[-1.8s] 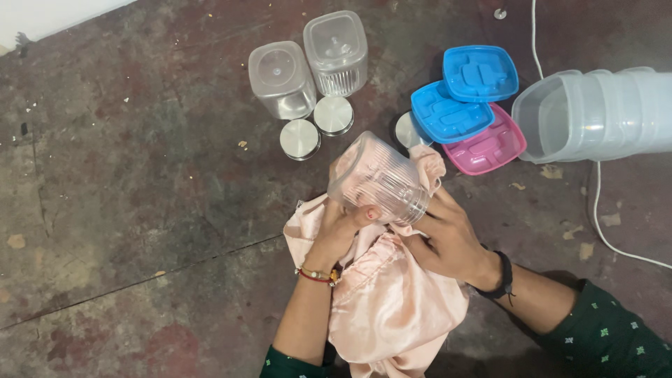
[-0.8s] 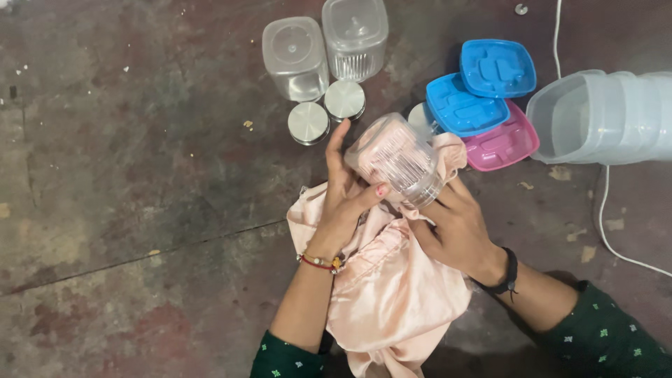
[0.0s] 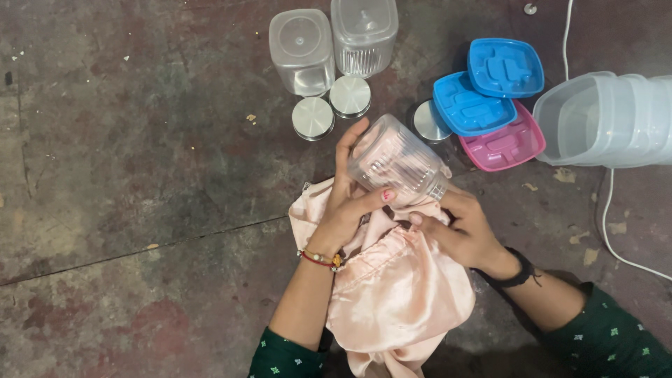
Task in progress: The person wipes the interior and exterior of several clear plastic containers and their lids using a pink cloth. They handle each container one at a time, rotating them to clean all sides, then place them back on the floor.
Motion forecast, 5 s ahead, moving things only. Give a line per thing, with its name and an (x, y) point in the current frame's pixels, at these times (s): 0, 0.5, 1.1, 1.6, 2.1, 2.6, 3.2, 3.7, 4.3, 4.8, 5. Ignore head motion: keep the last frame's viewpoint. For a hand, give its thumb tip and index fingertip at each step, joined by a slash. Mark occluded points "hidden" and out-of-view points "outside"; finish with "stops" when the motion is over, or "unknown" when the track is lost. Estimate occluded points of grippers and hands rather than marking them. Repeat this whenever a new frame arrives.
clear ribbed plastic jar: (398, 163) (400, 158) (401, 160) (402, 163) (406, 165) (411, 158) (398, 166) (400, 159) stops
left hand: (392, 194)/(364, 121) (392, 202)/(369, 120) (387, 198)/(372, 121) (387, 206)/(370, 114) (393, 208)/(379, 133) (399, 202)/(371, 117) (384, 187)/(369, 142) (382, 188)/(369, 117) (393, 198)/(373, 120) (391, 200)/(365, 119) (391, 200)/(362, 118)
right hand: (418, 219)/(407, 196) (446, 207)/(422, 189) (424, 216)/(417, 187) (421, 226)/(410, 211) (426, 215)/(419, 196) (430, 216)/(418, 185) (428, 220)/(409, 195) (430, 218)/(411, 190) (438, 203)/(425, 184) (448, 192)/(429, 179) (448, 188)/(431, 177)

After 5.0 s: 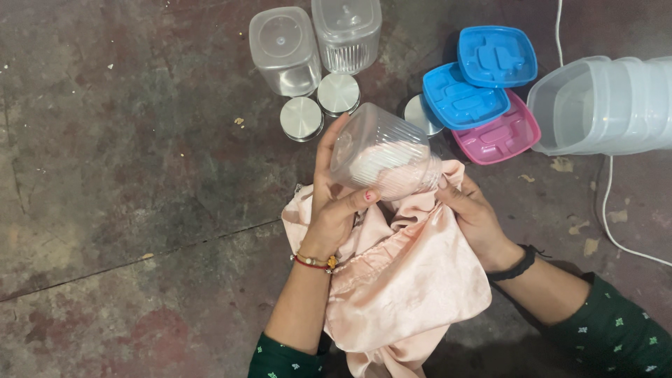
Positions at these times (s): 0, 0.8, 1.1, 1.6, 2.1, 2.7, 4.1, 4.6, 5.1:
clear ribbed plastic jar: (383, 152) (312, 137) (286, 141) (333, 131) (391, 111) (437, 14) (419, 23) stops
pink satin cloth: (401, 273) (403, 265) (400, 271) (402, 272) (400, 273) (411, 272) (409, 256) (414, 262) (409, 254)
round steel jar lid: (421, 112) (421, 112) (421, 112) (421, 112) (421, 112) (421, 112) (421, 112) (433, 129) (401, 126)
left hand: (379, 198)/(347, 115) (308, 173)/(287, 129) (288, 165)/(248, 134) (366, 162)/(288, 116) (407, 155)/(342, 84) (439, 65)/outside (418, 99)/(419, 81) (420, 135)/(432, 98) (412, 139)/(385, 97)
right hand: (440, 181)/(422, 171) (454, 177)/(429, 163) (449, 192)/(427, 192) (434, 196)/(413, 196) (417, 194)/(409, 177) (412, 201)/(404, 187) (437, 172)/(427, 155) (449, 177)/(448, 158) (446, 163)/(449, 146)

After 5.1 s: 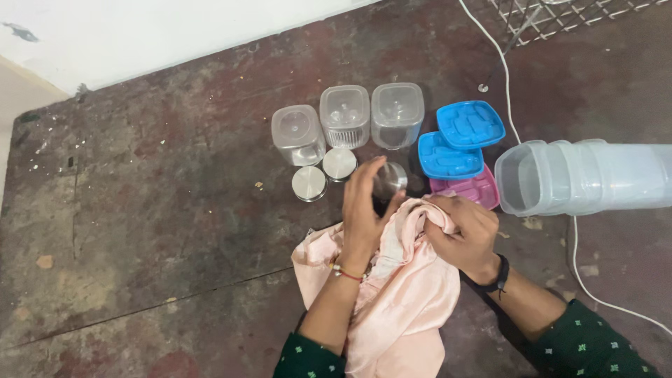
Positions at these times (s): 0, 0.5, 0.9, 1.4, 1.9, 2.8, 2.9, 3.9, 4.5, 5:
round steel jar lid: (390, 180) (381, 201) (379, 194) (393, 202) (394, 203) (390, 203) (390, 202) (386, 205) (387, 199) (374, 211)
left hand: (403, 191)/(380, 158) (358, 196)/(387, 177) (351, 198)/(389, 181) (378, 209)/(402, 187) (381, 210)/(401, 184) (371, 201)/(408, 195) (371, 203)/(405, 193) (363, 198)/(395, 184) (373, 203)/(396, 186) (356, 198)/(393, 205)
right hand: (431, 211)/(432, 197) (444, 204)/(455, 190) (394, 250)/(387, 216) (405, 237)/(395, 216) (405, 232)/(402, 207) (404, 242)/(386, 211) (403, 238)/(389, 205) (420, 219)/(431, 200) (404, 238)/(393, 204) (402, 239)/(392, 219)

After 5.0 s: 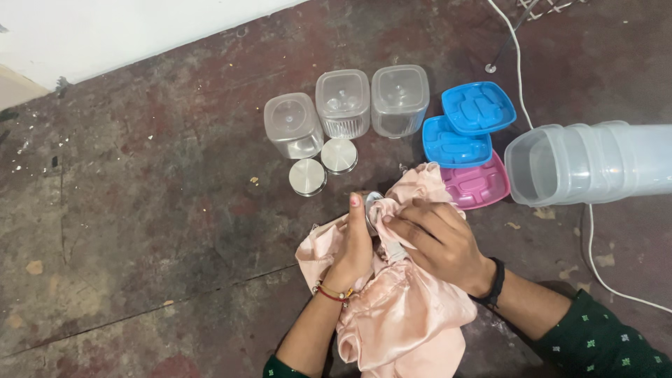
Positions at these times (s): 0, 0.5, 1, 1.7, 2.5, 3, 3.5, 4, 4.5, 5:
round steel jar lid: (373, 210) (370, 208) (386, 215) (423, 224) (407, 213) (397, 218) (408, 222) (401, 224) (406, 220) (400, 215)
left hand: (354, 196)/(392, 202) (349, 202)/(372, 187) (377, 214)/(386, 189) (419, 251)/(428, 221) (409, 230)/(402, 186) (393, 224)/(400, 198) (408, 243)/(402, 194) (389, 232)/(408, 201) (409, 239)/(400, 194) (396, 222)/(403, 192)
right hand: (402, 239)/(391, 219) (400, 229)/(395, 201) (408, 223)/(416, 208) (415, 217)/(433, 209) (419, 222)/(422, 210) (402, 243)/(412, 236) (414, 228)/(417, 222) (405, 243)/(414, 243) (410, 228)/(414, 220) (404, 237)/(412, 236)

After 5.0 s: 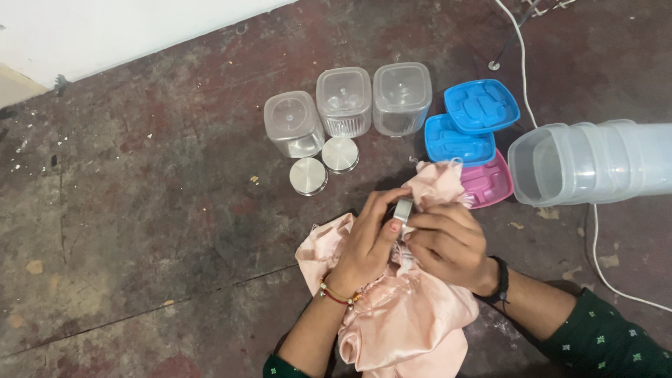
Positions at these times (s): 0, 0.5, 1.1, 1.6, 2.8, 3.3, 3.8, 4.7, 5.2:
pink satin cloth: (405, 299) (405, 299) (405, 296) (406, 296) (431, 279) stops
round steel jar lid: (402, 213) (406, 212) (378, 191) (365, 175) (364, 170) (370, 173) stops
translucent plastic container: (646, 158) (646, 158) (646, 158) (646, 158) (646, 158) (646, 158) (647, 116) (385, 156) (380, 160)
stack of translucent plastic containers: (574, 162) (574, 162) (574, 162) (574, 162) (574, 162) (619, 139) (605, 137) (462, 207) (555, 121)
left hand: (399, 220)/(405, 190) (410, 230)/(404, 187) (388, 203)/(364, 167) (374, 192)/(351, 157) (371, 196)/(372, 177) (405, 205)/(409, 178) (493, 228)/(495, 195) (381, 209)/(395, 166) (380, 211)/(389, 166)
right hand: (406, 235)/(415, 234) (415, 220)/(419, 214) (413, 230)/(415, 221) (409, 227)/(410, 222) (500, 168)/(556, 106) (530, 158)/(540, 118) (603, 155)/(616, 98) (471, 186)/(474, 161) (560, 145)/(607, 110)

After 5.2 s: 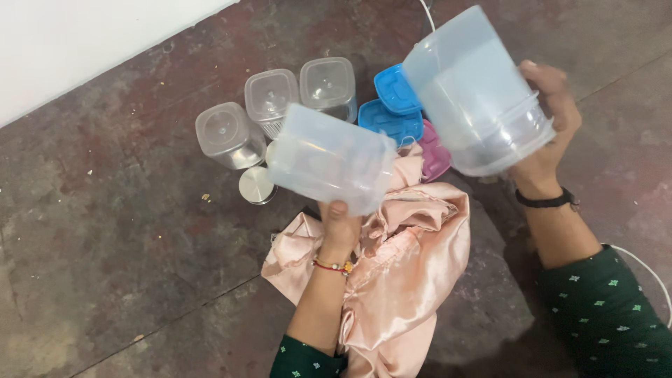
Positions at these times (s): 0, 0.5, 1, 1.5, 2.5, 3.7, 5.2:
pink satin cloth: (386, 268) (386, 268) (386, 268) (386, 268) (402, 285) (384, 291) (376, 293)
translucent plastic container: (333, 159) (423, 194) (451, 254) (438, 220) (378, 171) (391, 176) (358, 172)
stack of translucent plastic containers: (479, 94) (507, 89) (501, 84) (503, 92) stops
left hand: (337, 210)/(343, 163) (399, 235)/(401, 171) (405, 277)/(434, 213) (392, 244)/(418, 195) (369, 212)/(348, 159) (368, 216)/(349, 165) (343, 207)/(337, 173)
right hand: (490, 116)/(524, 77) (485, 154)/(483, 135) (479, 153)/(460, 138) (461, 168)/(450, 140) (447, 201)/(441, 184) (375, 199)/(366, 186) (364, 216)/(359, 203)

